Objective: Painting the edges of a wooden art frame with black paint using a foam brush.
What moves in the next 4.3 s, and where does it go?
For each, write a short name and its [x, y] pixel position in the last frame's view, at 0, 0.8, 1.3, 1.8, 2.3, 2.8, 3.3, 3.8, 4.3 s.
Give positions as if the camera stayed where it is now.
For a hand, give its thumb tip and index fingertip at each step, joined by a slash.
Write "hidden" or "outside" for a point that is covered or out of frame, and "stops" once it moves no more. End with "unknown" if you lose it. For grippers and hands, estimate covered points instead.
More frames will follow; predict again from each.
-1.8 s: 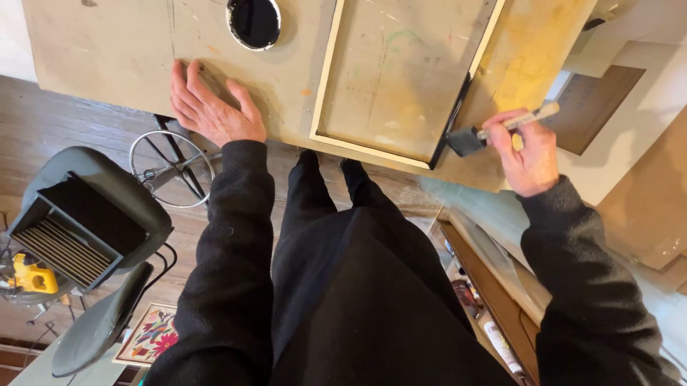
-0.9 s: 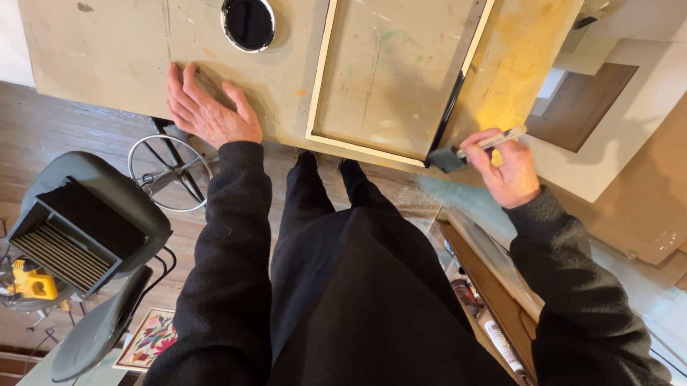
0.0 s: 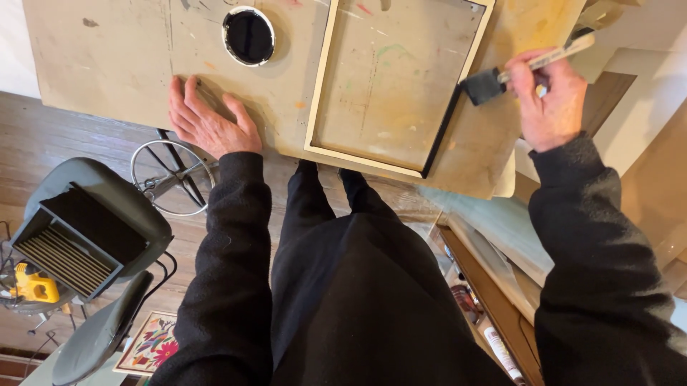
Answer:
black foam brush with wooden handle: [524, 68] [507, 81] [538, 19] outside outside outside [558, 2] [525, 44] [530, 30]
right hand: [518, 65]/[515, 69] [498, 83]/[495, 83] [533, 20]/[528, 24] outside outside outside outside [521, 54]/[523, 44] [524, 41]/[525, 26]

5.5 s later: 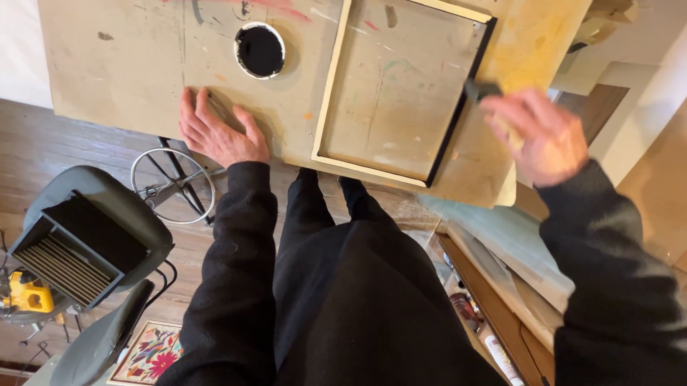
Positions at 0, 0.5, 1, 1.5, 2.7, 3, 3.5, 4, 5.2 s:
black foam brush with wooden handle: [494, 113] [472, 172] [449, 216] [437, 249] [404, 216] [405, 215] [381, 213] [387, 217] [387, 214]
left hand: [240, 108]/[202, 89] [240, 108]/[202, 88] [235, 108]/[200, 90] [218, 115]/[190, 86] [190, 150]/[197, 131] stops
right hand: [495, 121]/[492, 106] [470, 176]/[468, 163] [443, 227]/[444, 210] [430, 255]/[436, 234] [396, 216]/[408, 206] [397, 214]/[409, 203] [371, 216]/[384, 201] [377, 218]/[390, 206] [379, 212]/[390, 203]

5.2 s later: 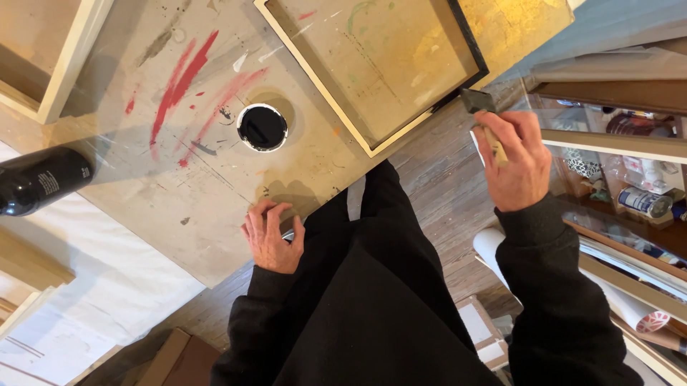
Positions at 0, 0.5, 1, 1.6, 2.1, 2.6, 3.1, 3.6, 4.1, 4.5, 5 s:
black foam brush with wooden handle: [486, 127] [445, 143] [435, 171] [413, 174] [420, 167] [439, 160] [429, 166] [435, 160] [468, 139] [460, 142] [487, 128]
right hand: [476, 131]/[481, 115] [440, 153]/[438, 132] [429, 174]/[432, 162] [406, 175]/[405, 167] [417, 167]/[416, 159] [435, 158]/[433, 152] [425, 167]/[424, 160] [430, 159]/[427, 149] [462, 138]/[459, 131] [454, 142]/[452, 135] [482, 128]/[480, 122]

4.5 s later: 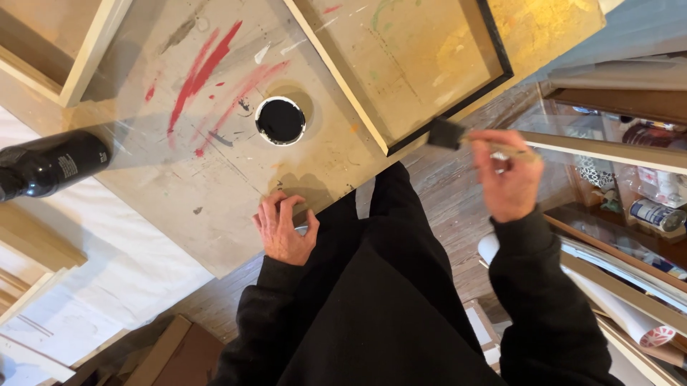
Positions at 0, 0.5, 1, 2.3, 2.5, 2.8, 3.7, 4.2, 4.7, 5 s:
black foam brush with wooden handle: [482, 144] [510, 131] [519, 132] [500, 140] [526, 117] [517, 128] [405, 199] [430, 180] [432, 174] [425, 185]
right hand: [476, 144]/[474, 137] [505, 131]/[503, 125] [507, 135]/[517, 129] [491, 148]/[492, 134] [514, 123]/[517, 115] [506, 135]/[509, 123] [414, 200]/[401, 188] [425, 187]/[419, 174] [424, 184]/[419, 171] [419, 193]/[411, 180]

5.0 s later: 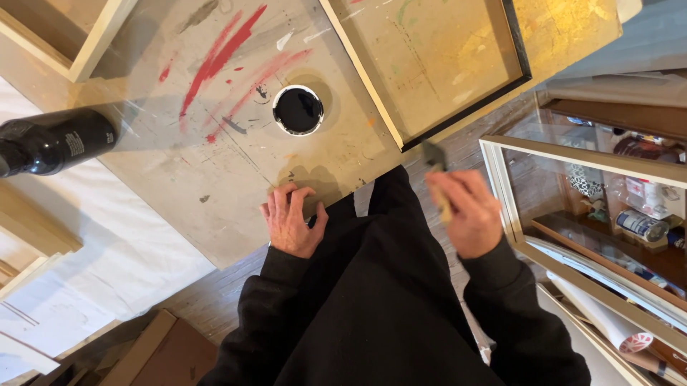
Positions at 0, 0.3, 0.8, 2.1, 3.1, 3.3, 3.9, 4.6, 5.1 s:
black foam brush with wooden handle: [439, 182] [415, 193] [415, 194] [331, 105] [350, 85] [348, 83] [372, 86] [423, 121] [402, 136]
left hand: [319, 206]/[311, 191] [320, 206]/[312, 191] [320, 206]/[312, 192] [328, 206]/[315, 195] [283, 181]/[254, 179] [283, 180]/[252, 180] [286, 179]/[253, 179] [284, 174]/[251, 175] unknown
right hand: [433, 190]/[426, 176] [419, 195]/[411, 184] [420, 197]/[414, 185] [323, 111]/[324, 103] [342, 90]/[343, 84] [342, 93]/[342, 87] [367, 94]/[367, 88] [424, 127]/[415, 124] [408, 150]/[405, 135]

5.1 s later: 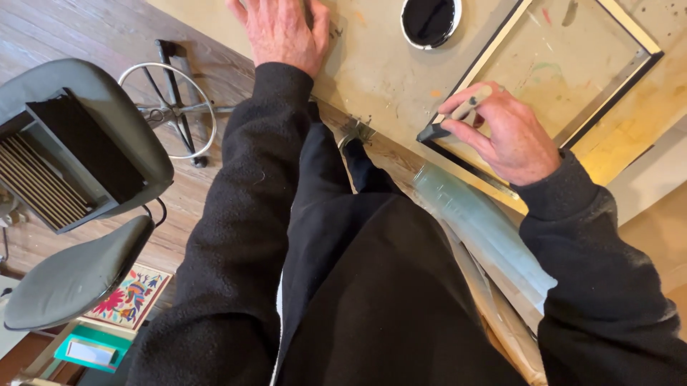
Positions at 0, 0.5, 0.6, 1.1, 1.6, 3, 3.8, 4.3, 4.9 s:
black foam brush with wooden handle: [455, 115] [464, 107] [462, 115] [462, 120] [488, 114] [547, 59] [529, 72] [525, 91] [478, 115]
right hand: [446, 129]/[455, 118] [451, 122]/[460, 115] [450, 127]/[455, 117] [454, 130]/[460, 119] [474, 122]/[485, 113] [531, 63]/[542, 62] [513, 78]/[523, 74] [511, 89]/[521, 88] [467, 127]/[473, 116]

